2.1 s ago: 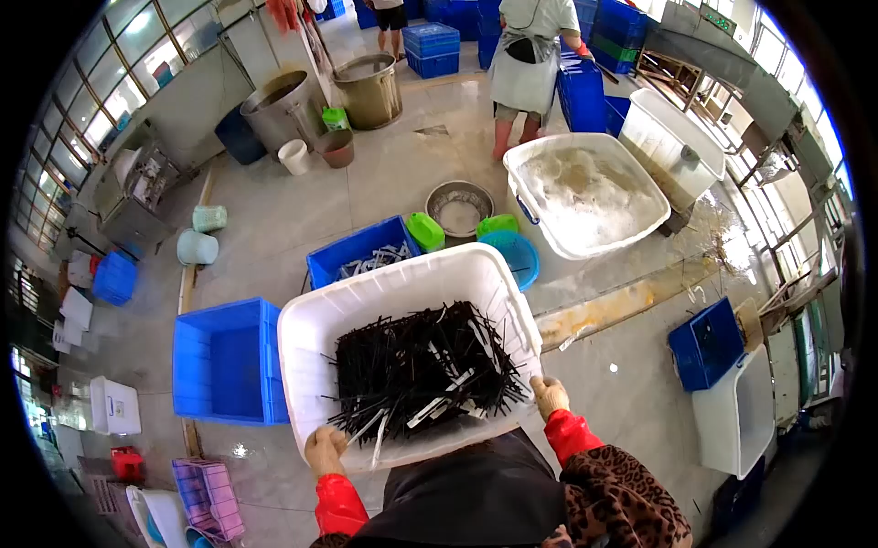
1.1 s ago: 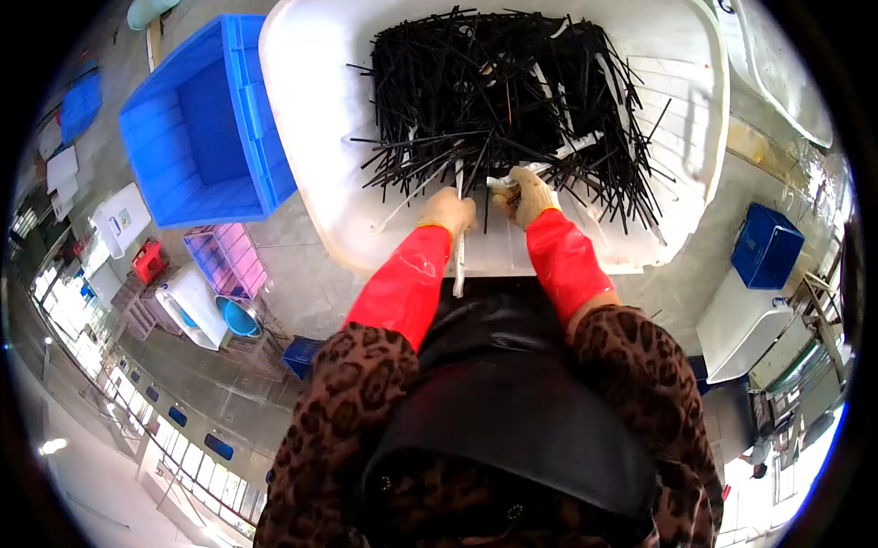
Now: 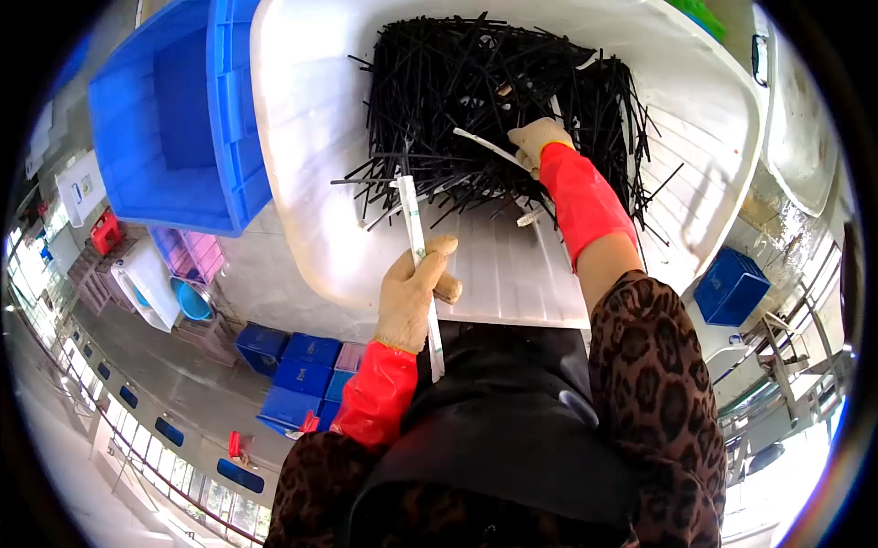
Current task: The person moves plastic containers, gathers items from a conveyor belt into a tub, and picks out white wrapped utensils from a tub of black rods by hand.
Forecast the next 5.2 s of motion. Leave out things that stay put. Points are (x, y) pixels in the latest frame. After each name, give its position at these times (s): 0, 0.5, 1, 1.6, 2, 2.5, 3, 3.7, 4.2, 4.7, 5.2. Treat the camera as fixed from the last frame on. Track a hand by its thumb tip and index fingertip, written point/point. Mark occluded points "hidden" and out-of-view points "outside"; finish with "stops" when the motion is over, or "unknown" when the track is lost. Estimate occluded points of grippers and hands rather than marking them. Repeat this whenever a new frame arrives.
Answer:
white wrapped utensil with green print: (420, 274) (407, 269) (411, 273) (422, 276) (412, 271) (417, 271) (410, 269) (382, 213) (475, 233) (364, 283) (353, 270)
white wrapped utensil: hidden (531, 193) (531, 193) (531, 193) (531, 193) (531, 193) (531, 193) (575, 178) (533, 203) (375, 220) (354, 214)
thin brown stick: hidden (545, 155) outside hidden hidden hidden hidden hidden hidden hidden hidden
left hand: (440, 266)/(449, 257) (430, 254)/(439, 250) (434, 254)/(445, 249) (439, 268)/(451, 263) (430, 261)/(443, 258) (435, 261)/(447, 258) (427, 246)/(438, 246) (402, 198)/(406, 216) (493, 250)/(495, 245) (390, 266)/(407, 258) (372, 255)/(383, 236)
right hand: (518, 140)/(523, 157) (565, 237)/(565, 241) (643, 55)/(619, 48) (514, 104)/(513, 100) (516, 115)/(531, 110) (514, 113)/(522, 108) outside (557, 182)/(553, 163) (578, 154)/(535, 128) (511, 200)/(506, 201) (426, 211)/(424, 214)

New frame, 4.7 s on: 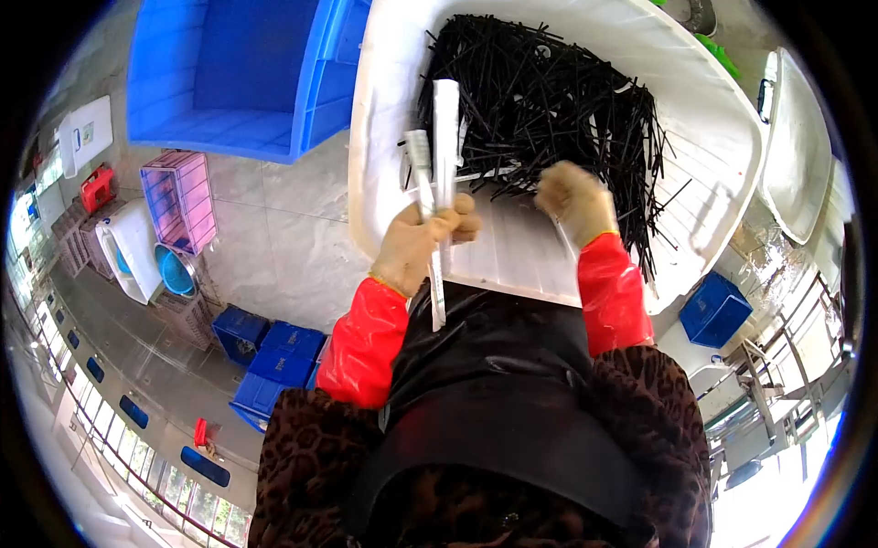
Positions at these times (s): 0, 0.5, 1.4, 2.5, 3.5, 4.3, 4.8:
white wrapped utensil with green print: (428, 230) (418, 227) (462, 184) (390, 139) (438, 212) (442, 216) outside
white wrapped utensil: (446, 171) (421, 165) (463, 152) (389, 85) (417, 198) (447, 196) (490, 182)
white wrapped utensil: hidden (467, 212) (519, 247) (712, 49) (512, 234) (506, 220) (539, 161)
left hand: (454, 219)/(466, 216) (436, 206)/(440, 195) (481, 171)/(485, 186) (440, 104)/(437, 119) (448, 239)/(448, 258) (480, 257)/(483, 274) (498, 130)/(514, 138)
right hand: (564, 180)/(557, 182) (471, 187)/(467, 190) (487, 262)/(482, 276) (730, 20)/(711, 22) (507, 209)/(483, 214) (502, 193)/(469, 206) (541, 249)/(519, 232)

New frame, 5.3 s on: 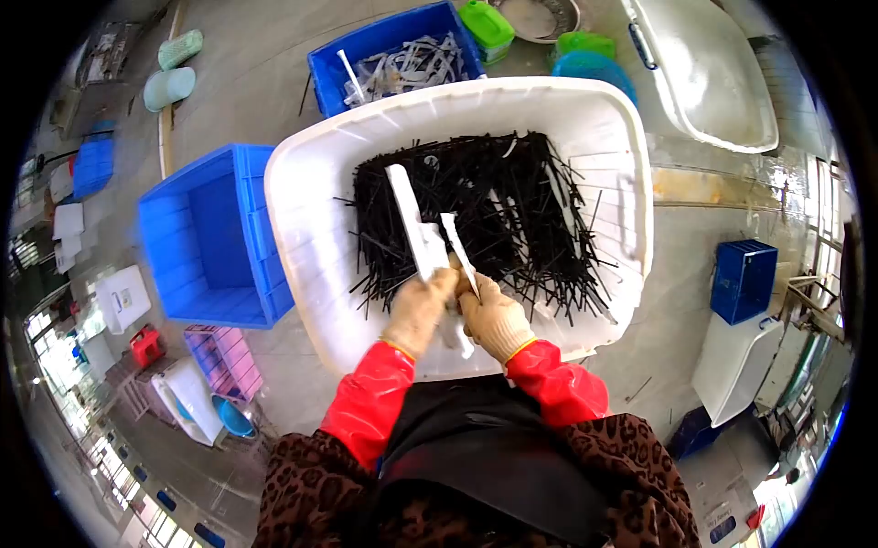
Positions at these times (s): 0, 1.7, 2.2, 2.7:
white wrapped utensil: (416, 240) (334, 201) (399, 260) (358, 301)
white wrapped utensil: (442, 281) (362, 225) (415, 294) (381, 337)
white wrapped utensil: hidden (402, 247) (435, 286) (388, 327)
left hand: (456, 281)/(458, 281) (388, 219)/(392, 220) (423, 270)/(438, 272) (387, 321)/(403, 320)
right hand: (470, 306)/(478, 291) (391, 255)/(392, 267) (429, 326)/(434, 339) (463, 231)/(475, 227)

